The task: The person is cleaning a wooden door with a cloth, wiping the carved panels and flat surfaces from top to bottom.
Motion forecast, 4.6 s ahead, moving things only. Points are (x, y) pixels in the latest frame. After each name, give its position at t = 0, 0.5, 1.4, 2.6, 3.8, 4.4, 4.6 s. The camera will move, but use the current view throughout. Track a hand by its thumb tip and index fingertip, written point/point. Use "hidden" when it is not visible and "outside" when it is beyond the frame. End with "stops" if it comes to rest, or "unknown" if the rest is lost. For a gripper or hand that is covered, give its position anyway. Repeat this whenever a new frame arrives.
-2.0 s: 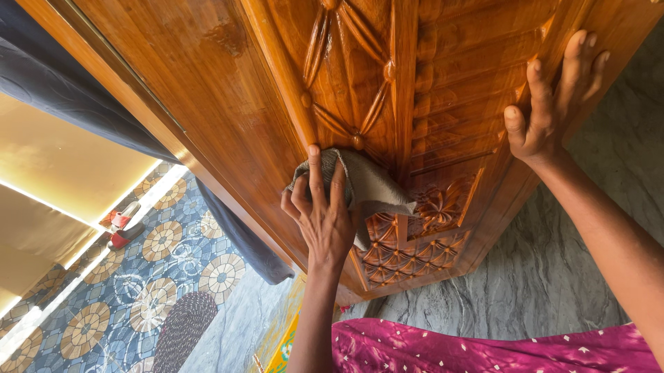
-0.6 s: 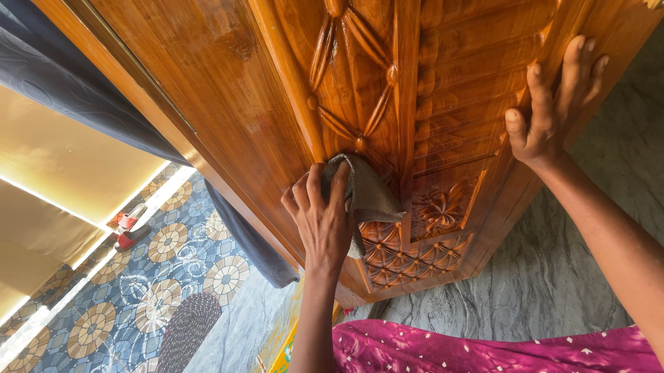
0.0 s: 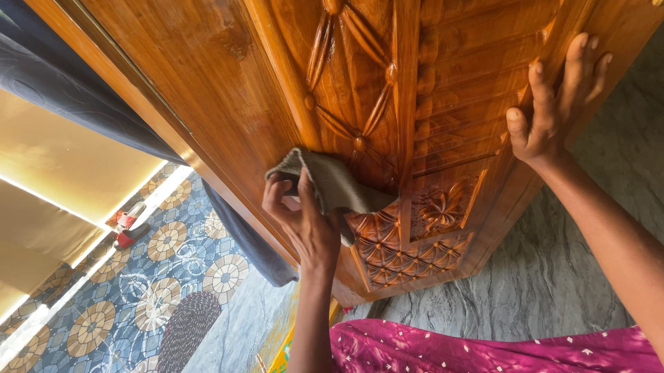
grey cleaning cloth: (328, 189) (287, 190) (275, 188) (299, 191) (307, 197) (341, 205) (329, 213)
left hand: (330, 206)/(305, 168) (318, 198)/(282, 163) (321, 192)/(263, 154) (343, 190)/(329, 152) (323, 190)/(305, 154) (382, 200)/(376, 175) (367, 199)/(358, 179)

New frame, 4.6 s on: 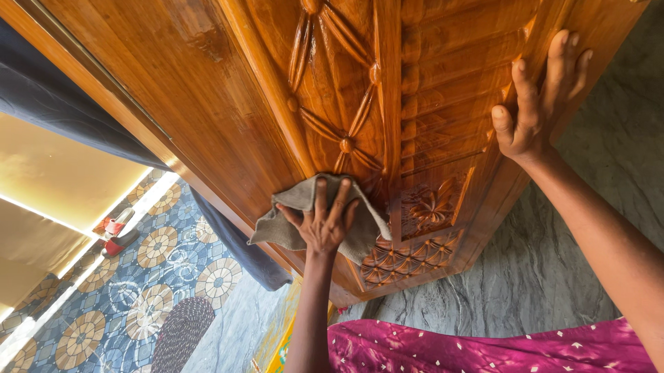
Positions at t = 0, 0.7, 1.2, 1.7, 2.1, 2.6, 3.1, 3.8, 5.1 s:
grey cleaning cloth: (320, 216) (279, 215) (313, 214) (332, 202) (334, 201) (287, 201) (274, 204) (328, 200) (291, 212)
left hand: (357, 200)/(347, 180) (272, 203)/(260, 184) (320, 199)/(310, 176) (374, 196)/(363, 161) (366, 195)/(373, 165) (313, 191)/(286, 161) (272, 209)/(234, 167) (364, 194)/(354, 158) (308, 198)/(299, 179)

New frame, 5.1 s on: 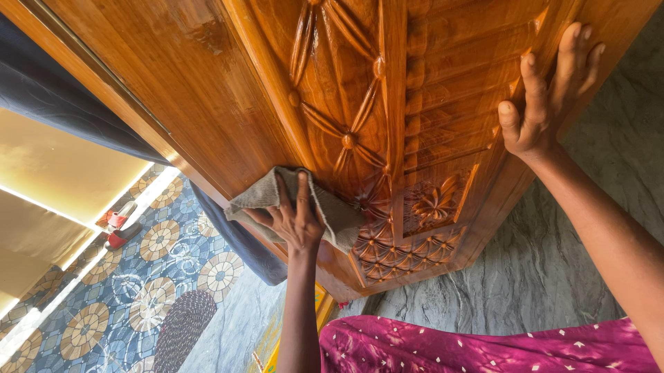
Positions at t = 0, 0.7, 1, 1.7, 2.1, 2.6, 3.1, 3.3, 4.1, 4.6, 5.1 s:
grey cleaning cloth: (295, 207) (297, 207) (316, 207) (329, 205) (335, 200) (309, 196) (282, 194) (279, 194) (298, 189) (304, 190) (265, 194)
left hand: (312, 194)/(303, 174) (304, 197)/(293, 175) (325, 196)/(323, 173) (354, 195)/(347, 169) (377, 195)/(374, 163) (351, 188)/(337, 157) (289, 193)/(281, 151) (283, 198)/(268, 150) (348, 191)/(323, 149) (341, 201)/(349, 159) (275, 196)/(247, 155)

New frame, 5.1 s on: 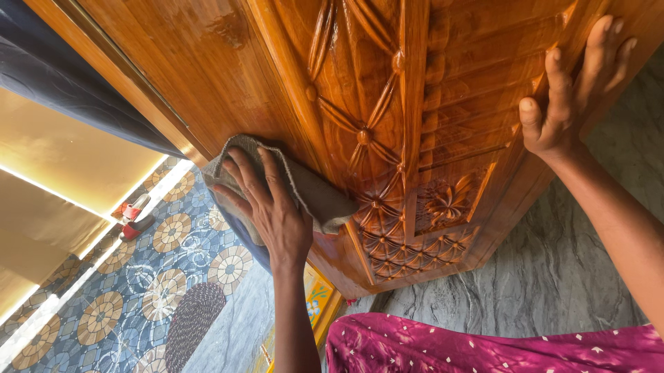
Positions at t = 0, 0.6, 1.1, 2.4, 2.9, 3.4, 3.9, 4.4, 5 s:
grey cleaning cloth: (278, 189) (334, 185) (328, 187) (337, 188) (422, 129) (442, 146) (439, 139) (400, 187) (396, 196)
left hand: (288, 191)/(260, 149) (380, 187)/(359, 144) (363, 183)/(344, 143) (365, 203)/(330, 166) (361, 197)/(348, 161) (358, 236)/(350, 210) (364, 245)/(354, 222) (374, 247)/(366, 236) (372, 245)/(370, 228)
right hand: (528, 105)/(552, 51) (528, 105)/(552, 50) (527, 104)/(552, 50) (374, 242)/(358, 201) (426, 138)/(421, 93) (428, 166)/(415, 136) (425, 158)/(416, 125) (391, 200)/(373, 184) (391, 206)/(377, 192)

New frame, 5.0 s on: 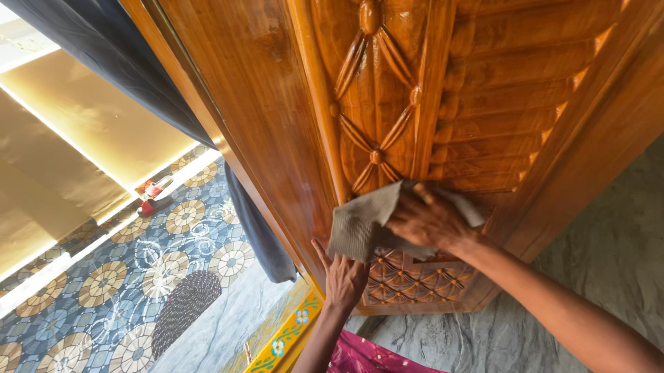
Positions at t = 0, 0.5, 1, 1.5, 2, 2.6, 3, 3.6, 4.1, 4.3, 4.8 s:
grey cleaning cloth: (396, 219) (406, 249) (432, 230) (432, 237) (445, 219) (431, 207) (437, 220) (438, 219) (442, 209) (453, 202) (471, 196)
left hand: (366, 261)/(367, 245) (351, 261)/(355, 245) (358, 257)/(361, 231) (366, 260)/(360, 233) stops
right hand: (390, 227)/(379, 211) (400, 247)/(388, 235) (436, 235)/(423, 221) (439, 244)/(424, 229) (442, 226)/(431, 199) (427, 211)/(410, 202) (430, 219)/(417, 214) (428, 230)/(415, 212) (437, 211)/(447, 196) (445, 211)/(455, 187) (461, 198)/(468, 176)

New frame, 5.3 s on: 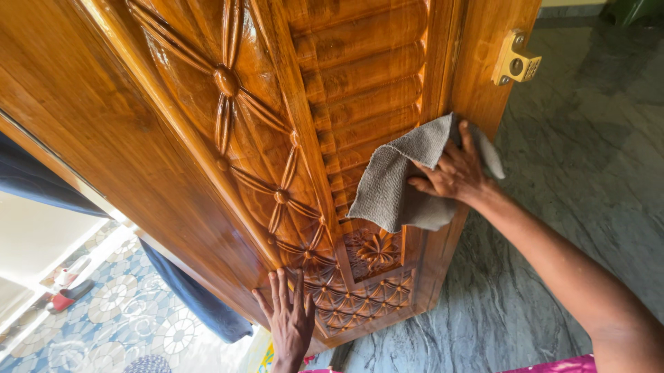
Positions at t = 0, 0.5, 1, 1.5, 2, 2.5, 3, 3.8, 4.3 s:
grey cleaning cloth: (420, 174) (386, 184) (357, 200) (358, 187) (364, 180) (432, 139) (440, 133) (454, 142) (450, 154)
right hand: (410, 186)/(407, 149) (381, 193)/(378, 158) (360, 208)/(342, 176) (366, 193)/(352, 158) (372, 185)/(360, 147) (441, 110)/(450, 85) (414, 142)/(442, 89) (438, 166)/(444, 115) (433, 179)/(443, 134)

